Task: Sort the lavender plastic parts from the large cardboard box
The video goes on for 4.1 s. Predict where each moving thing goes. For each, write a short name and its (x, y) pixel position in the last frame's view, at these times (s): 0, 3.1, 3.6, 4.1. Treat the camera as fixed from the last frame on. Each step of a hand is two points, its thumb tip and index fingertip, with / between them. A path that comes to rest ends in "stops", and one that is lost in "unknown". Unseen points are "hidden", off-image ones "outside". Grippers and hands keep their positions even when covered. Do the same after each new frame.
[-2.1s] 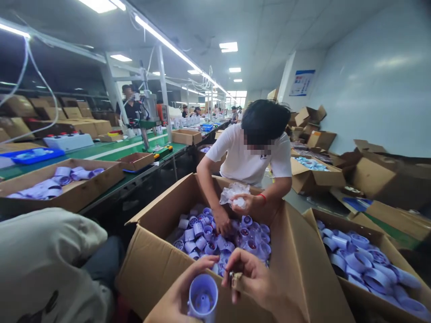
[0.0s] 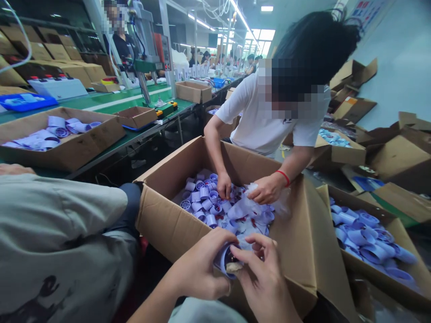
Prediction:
right hand: (241, 260)/(230, 254) (330, 208)/(324, 208) (234, 232)/(230, 227) (232, 209)/(232, 211)

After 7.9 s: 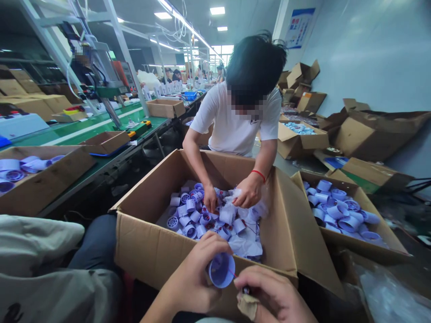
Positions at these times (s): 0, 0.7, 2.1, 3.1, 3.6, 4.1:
lavender plastic cup-shaped housing: (221, 269) (233, 283) (230, 270) (229, 274) (228, 291) (228, 296)
small dark component with red wires: (246, 290) hidden (231, 262) (230, 270) hidden hidden
left hand: (213, 287)/(233, 263) (226, 304)/(247, 267) (228, 282)/(233, 255) (231, 289)/(232, 262) (222, 303)/(231, 283) (223, 302)/(226, 281)
right hand: (242, 304)/(232, 293) (238, 282)/(224, 280) (239, 263)/(230, 252) (243, 278)/(223, 269) (244, 279)/(224, 253) (237, 271)/(223, 262)

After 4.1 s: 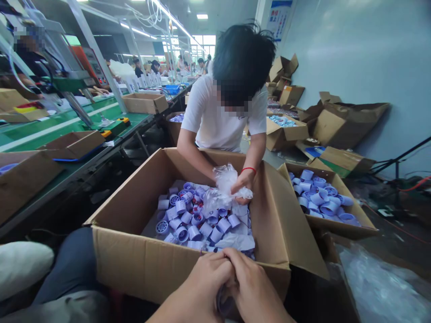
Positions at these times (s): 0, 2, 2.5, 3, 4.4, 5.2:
lavender plastic cup-shaped housing: hidden hidden hidden hidden (198, 227) (198, 215)
small dark component with red wires: hidden hidden hidden (195, 205) (216, 204) (231, 205)
right hand: (231, 273)/(216, 266) (217, 239)/(211, 236) (195, 231)/(192, 223) (192, 207)/(192, 206) (217, 199)/(212, 201) (235, 205)/(227, 201)

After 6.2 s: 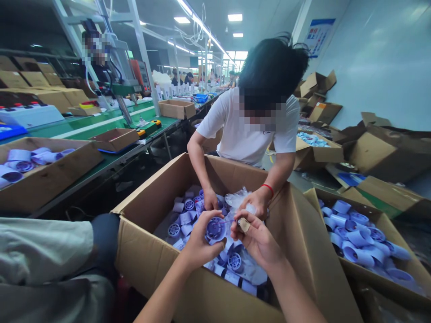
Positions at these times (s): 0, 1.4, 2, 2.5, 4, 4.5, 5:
right hand: (242, 224)/(237, 220) (230, 225)/(230, 219) (225, 231)/(224, 229) (235, 222)/(232, 217) (235, 224)/(233, 223) (236, 226)/(232, 225) (232, 229)/(226, 227)

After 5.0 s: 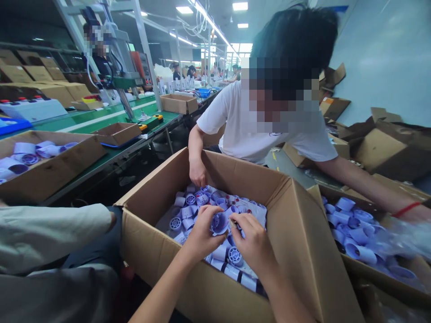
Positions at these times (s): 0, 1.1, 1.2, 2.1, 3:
lavender plastic cup-shaped housing: (219, 223) (221, 226) (220, 226) (221, 233) (217, 226)
small dark component with red wires: (237, 225) (232, 224) (227, 224) hidden hidden
left hand: (221, 231)/(224, 214) (222, 233)/(228, 217) (222, 233)/(228, 217) (224, 236)/(231, 223) (215, 231)/(225, 219)
right hand: (233, 222)/(227, 220) (231, 225)/(224, 219) (232, 226)/(223, 222) (231, 229)/(222, 227) (216, 227)/(215, 211)

